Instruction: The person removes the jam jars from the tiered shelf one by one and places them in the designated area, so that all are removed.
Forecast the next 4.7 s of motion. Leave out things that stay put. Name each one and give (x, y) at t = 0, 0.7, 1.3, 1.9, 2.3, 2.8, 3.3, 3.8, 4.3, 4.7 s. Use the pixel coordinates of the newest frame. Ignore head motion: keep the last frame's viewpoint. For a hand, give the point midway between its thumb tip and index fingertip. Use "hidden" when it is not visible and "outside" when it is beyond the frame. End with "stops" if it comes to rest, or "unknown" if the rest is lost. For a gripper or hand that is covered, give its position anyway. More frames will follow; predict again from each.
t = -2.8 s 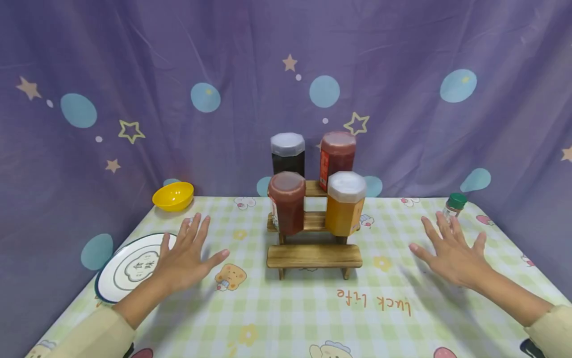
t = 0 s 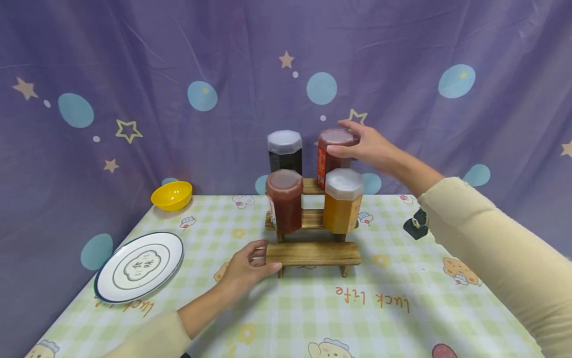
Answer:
red jam jar with orange label: (335, 154) (335, 154) (342, 142) (382, 142) (399, 156) (404, 186) (399, 206) (394, 215) stops
right hand: (327, 135) (321, 141) (327, 126) (369, 121) (388, 135) (395, 165) (389, 188) (383, 199) stops

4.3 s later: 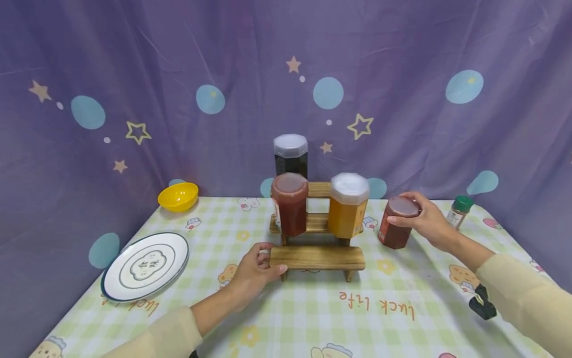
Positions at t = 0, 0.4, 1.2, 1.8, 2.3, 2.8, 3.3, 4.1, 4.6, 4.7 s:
dark jam jar: (290, 157) (290, 157) (290, 157) (290, 157) (290, 157) (290, 157) (292, 156) (293, 155) (314, 147) hidden
right hand: (387, 207) (389, 206) (392, 179) (363, 155) (323, 138) (299, 135) (281, 149) (281, 148) (301, 136) unknown

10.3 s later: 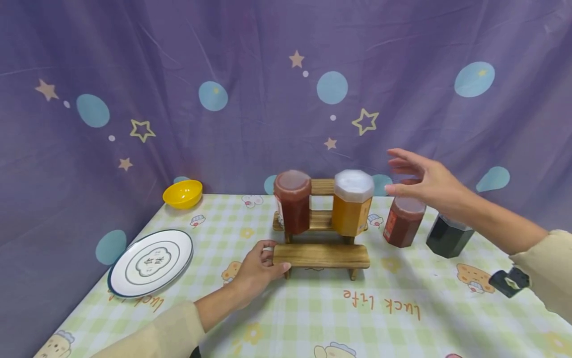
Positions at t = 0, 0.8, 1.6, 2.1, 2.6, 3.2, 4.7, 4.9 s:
yellow jam jar: (352, 203) (352, 203) (374, 206) (420, 213) (433, 233) (425, 252) (413, 261) (413, 261)
right hand: (379, 169) (342, 184) (364, 188) (419, 194) (431, 217) (424, 235) (421, 213) (413, 209)

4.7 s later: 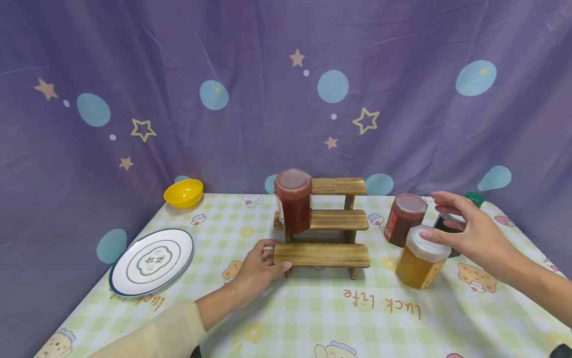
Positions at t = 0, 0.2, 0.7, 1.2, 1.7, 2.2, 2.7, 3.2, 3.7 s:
red jam jar with white label: (293, 201) (293, 201) (293, 201) (293, 201) (293, 201) (294, 200) (294, 202) (313, 193) (350, 192)
right hand: (422, 213) (414, 209) (373, 211) (327, 209) (299, 184) (279, 186) (282, 187) (300, 178) (339, 176)

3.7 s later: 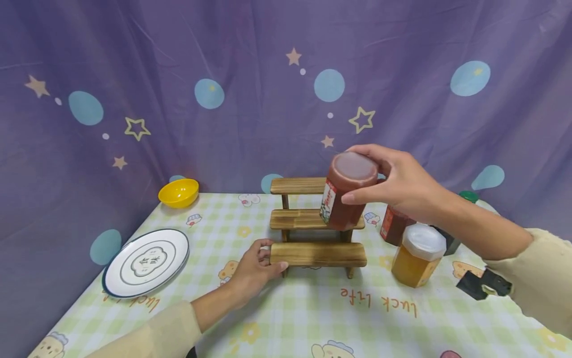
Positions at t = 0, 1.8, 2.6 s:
red jam jar with white label: (347, 191) (511, 234) (484, 262)
right hand: (336, 175) (505, 211) (479, 243)

